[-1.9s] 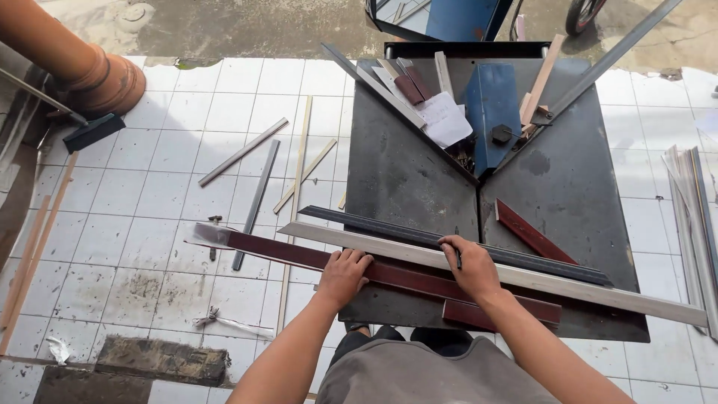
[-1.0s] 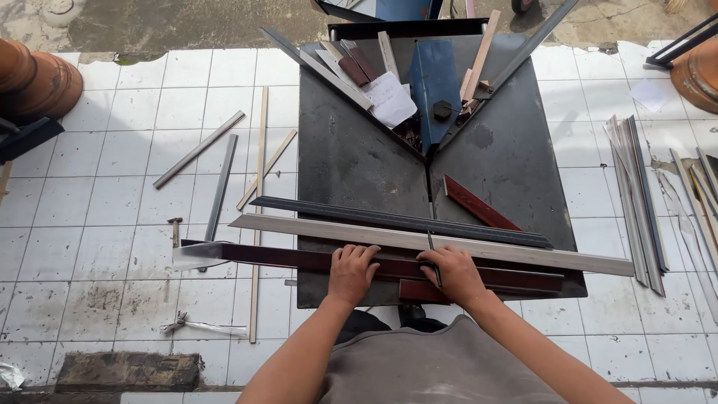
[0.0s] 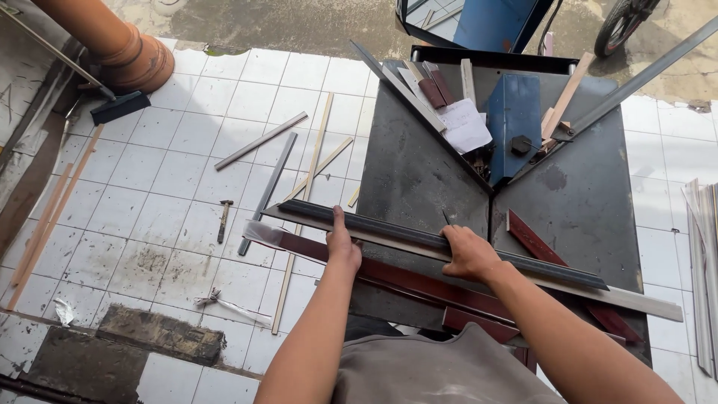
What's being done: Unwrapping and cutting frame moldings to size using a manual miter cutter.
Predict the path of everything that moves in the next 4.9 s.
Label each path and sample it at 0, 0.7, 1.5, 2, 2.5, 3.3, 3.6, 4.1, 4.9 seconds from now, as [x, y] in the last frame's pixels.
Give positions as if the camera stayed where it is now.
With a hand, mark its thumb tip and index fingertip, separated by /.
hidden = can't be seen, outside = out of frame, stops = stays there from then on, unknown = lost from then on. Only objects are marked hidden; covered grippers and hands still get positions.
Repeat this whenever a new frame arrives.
black molding with gold trim: [438, 242] [433, 234] [437, 245] [423, 240] [415, 236] [409, 233] [374, 233] [330, 236] [337, 226]
long pale gray molding: [466, 260] [462, 256] [466, 267] [431, 259] [421, 253] [410, 251] [365, 252] [316, 250] [318, 244]
black pen: [447, 218] [460, 215] [460, 227] [445, 222] [441, 216] [420, 223] [297, 177] [240, 184] [247, 177]
left hand: [336, 207]/[337, 231] [325, 200]/[334, 205] [329, 217]/[341, 218] [289, 213]/[298, 207] [291, 204]/[296, 201] [288, 204]/[290, 201] [277, 210]/[277, 204] [269, 213]/[265, 207] [271, 213]/[267, 206]
right hand: [450, 268]/[443, 240] [445, 239]/[445, 230] [448, 258]/[447, 247] [433, 252]/[436, 241] [432, 243]/[432, 237] [410, 218]/[411, 218] [280, 189]/[280, 183] [231, 209]/[230, 193] [240, 191]/[223, 183]

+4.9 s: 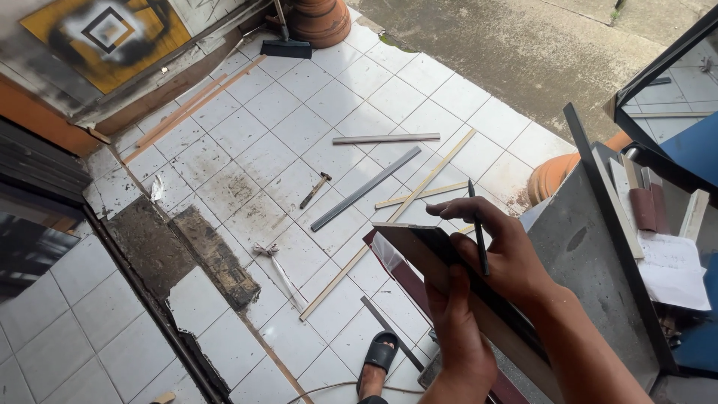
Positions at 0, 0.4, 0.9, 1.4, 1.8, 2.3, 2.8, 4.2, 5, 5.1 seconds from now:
black molding with gold trim: [536, 337] [551, 353] [587, 358] [578, 301] [602, 306] [570, 224] [561, 227] [464, 185] stops
long pale gray molding: [527, 359] [540, 374] [597, 398] [601, 347] [620, 352] [584, 279] [571, 284] [482, 232] stops
black pen: [478, 228] [520, 267] [617, 368] outside outside outside [715, 393] outside outside outside
left hand: [459, 269]/[447, 252] [459, 263]/[455, 251] [431, 224]/[419, 217] [406, 156]/[413, 164] [435, 141]/[443, 152] [586, 233]/[575, 227] [575, 256]/[568, 250] [513, 242]/[516, 234] stops
right hand: [458, 236]/[443, 217] [490, 273]/[479, 249] [574, 363]/[576, 375] outside outside [702, 393]/[693, 386] [671, 380]/[660, 365] outside outside outside

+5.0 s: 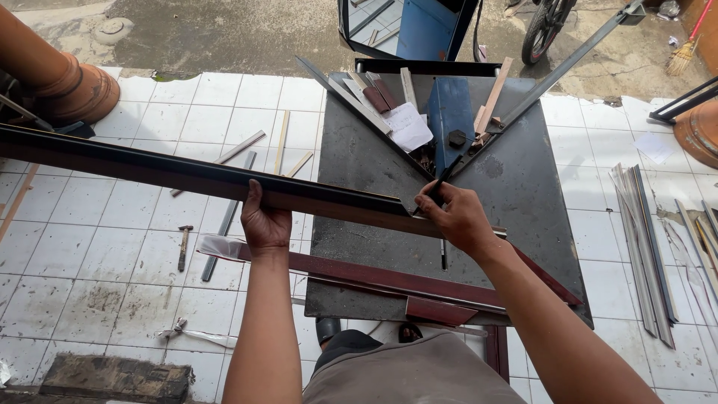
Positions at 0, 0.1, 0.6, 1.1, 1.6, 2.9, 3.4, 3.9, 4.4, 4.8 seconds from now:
black molding with gold trim: [185, 166] [186, 166] [187, 164] [187, 162] [186, 164] [185, 162] [184, 164] [231, 181] [255, 173] [313, 209]
long pale gray molding: [230, 189] [231, 189] [231, 188] [232, 187] [231, 189] [230, 188] [229, 189] [272, 203] [292, 200] [348, 231]
black pen: [438, 185] [438, 185] [437, 186] [439, 186] [439, 187] [439, 189] [440, 188] [414, 200] [370, 206] [415, 225]
left hand: [255, 182]/[255, 177] [256, 183]/[257, 178] [257, 182]/[258, 177] [258, 179]/[259, 176] [258, 181]/[259, 178] [261, 179]/[261, 178] [259, 180]/[259, 179] [291, 197]/[289, 190] [339, 204]/[335, 195] [234, 196]/[240, 187]
right hand: [418, 198]/[417, 200] [418, 197]/[416, 199] [419, 197]/[415, 199] [418, 198]/[417, 200] [419, 200]/[417, 203] [419, 202]/[418, 205] [421, 195]/[420, 197] [387, 191]/[392, 186] [344, 212]/[352, 211] [388, 233]/[398, 231]

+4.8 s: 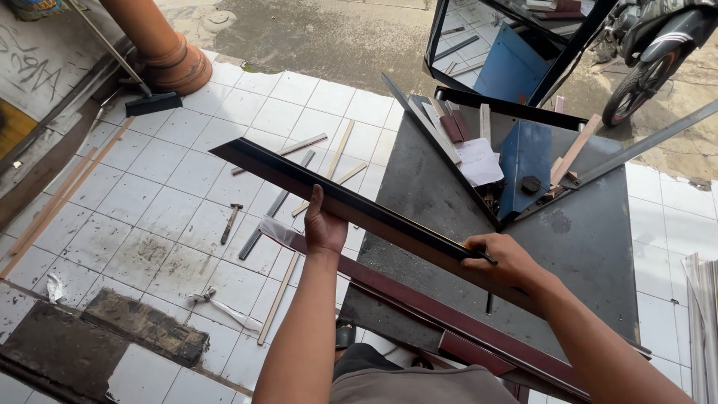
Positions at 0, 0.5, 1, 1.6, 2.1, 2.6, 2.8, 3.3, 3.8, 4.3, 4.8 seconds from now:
black molding with gold trim: [387, 215] [416, 245] [408, 243] [443, 267] [474, 297] [477, 314] [463, 319] [470, 329] [469, 328] stops
long pale gray molding: [415, 245] [434, 264] [429, 263] [480, 282] [516, 314] [537, 319] [537, 319] [520, 309] [503, 310] stops
black pen: [485, 256] [509, 264] [528, 270] [514, 307] [529, 331] [539, 355] [561, 363] [591, 334] [583, 321] [591, 311] [541, 282]
reddish mitered molding offcut: [549, 297] [549, 297] [549, 297] [549, 297] [549, 297] [549, 297] [549, 297] [549, 297] [544, 290] [552, 281] [509, 273]
short maroon molding offcut: [473, 355] [473, 355] [473, 355] [473, 355] [473, 355] [473, 355] [473, 355] [473, 355] [486, 362] [485, 299] [471, 274]
left hand: [319, 186]/[324, 179] [292, 211]/[292, 207] [285, 212]/[285, 209] [355, 218]/[346, 242] [419, 263]/[387, 250] [455, 311]/[465, 303] [456, 327]/[460, 314] [472, 342]/[480, 331] [492, 372]/[502, 348] [490, 317]/[491, 275] [472, 279]/[475, 268]
right hand: [455, 257]/[463, 258] [505, 274]/[503, 277] [499, 270]/[498, 274] [501, 294]/[499, 282] [521, 331]/[516, 315] [527, 344]/[528, 337] [537, 353]/[541, 345] [573, 329]/[578, 317] [569, 314]/[576, 300] [583, 312]/[593, 291] [532, 285]/[533, 262]

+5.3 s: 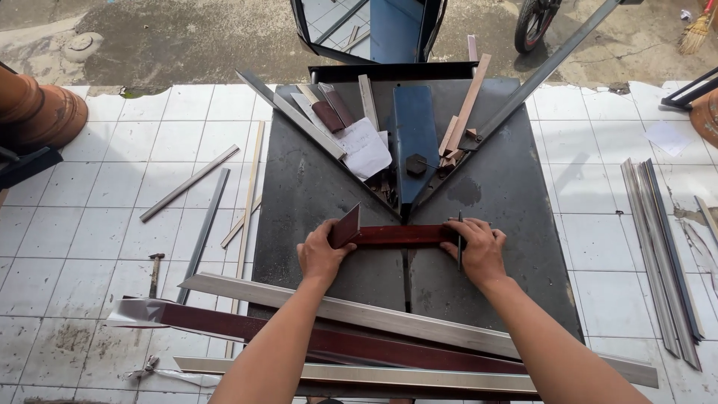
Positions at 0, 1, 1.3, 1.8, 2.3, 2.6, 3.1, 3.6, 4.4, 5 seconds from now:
black pen: [460, 240] [463, 219] [468, 242] [452, 253] [418, 279] [431, 273] [635, 263] [621, 218] [613, 182] [483, 241]
reddish mitered molding offcut: [402, 236] [404, 219] [408, 244] [413, 253] [397, 258] [412, 259] [579, 257] [564, 216] [565, 185] [416, 253]
short maroon molding offcut: [344, 228] [345, 210] [347, 239] [397, 273] [387, 268] [402, 265] [582, 259] [570, 217] [568, 183] [419, 259]
left hand: [353, 246]/[338, 227] [352, 226]/[339, 208] [352, 258]/[342, 235] [399, 296]/[402, 265] [364, 286]/[357, 271] [364, 298]/[362, 286] [549, 297]/[544, 279] [576, 215]/[578, 199] [585, 210]/[579, 195] [419, 238]/[390, 234]
right hand: [447, 242]/[448, 225] [450, 222]/[452, 206] [454, 248]/[455, 229] [435, 258]/[435, 239] [412, 289]/[410, 246] [425, 297]/[431, 266] [608, 254]/[610, 245] [613, 231]/[613, 209] [601, 182]/[601, 169] [467, 263]/[460, 229]

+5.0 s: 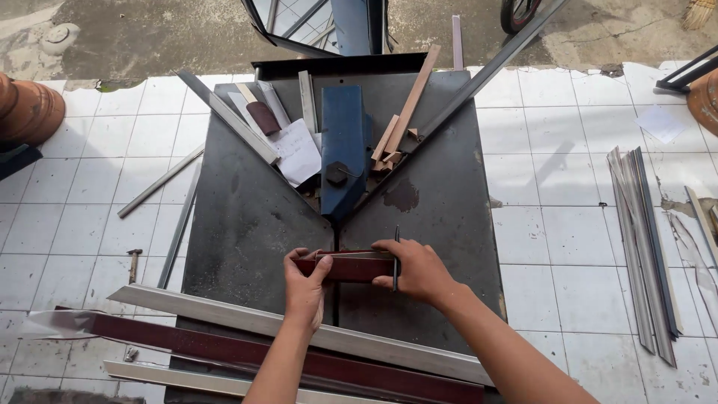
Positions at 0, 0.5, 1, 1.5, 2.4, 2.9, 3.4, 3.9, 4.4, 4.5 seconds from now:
black pen: [396, 258] [364, 291] [357, 259] [367, 264] [367, 259] [369, 254] [373, 237] [375, 219] [373, 255] [379, 269]
reddish mitered molding offcut: [353, 261] [321, 283] [322, 268] [325, 268] [324, 247] [325, 243] [330, 224] [334, 209] [330, 247] [331, 257]
short maroon molding offcut: [350, 269] [319, 290] [319, 268] [325, 262] [324, 244] [325, 239] [330, 221] [334, 205] [330, 243] [331, 254]
left hand: [331, 254]/[305, 248] [304, 316]/[298, 267] [302, 287]/[302, 257] [295, 282]/[298, 262] [300, 258]/[300, 246] [298, 252]/[300, 240] [303, 235]/[305, 223] [307, 216]/[310, 206] [304, 260]/[304, 247] [297, 260]/[298, 255]
right hand: [376, 282]/[375, 244] [348, 312]/[343, 277] [351, 274]/[337, 249] [362, 274]/[346, 247] [359, 254]/[350, 248] [362, 247]/[350, 239] [366, 229]/[354, 220] [369, 211]/[357, 204] [363, 253]/[356, 244] [368, 266]/[359, 258]

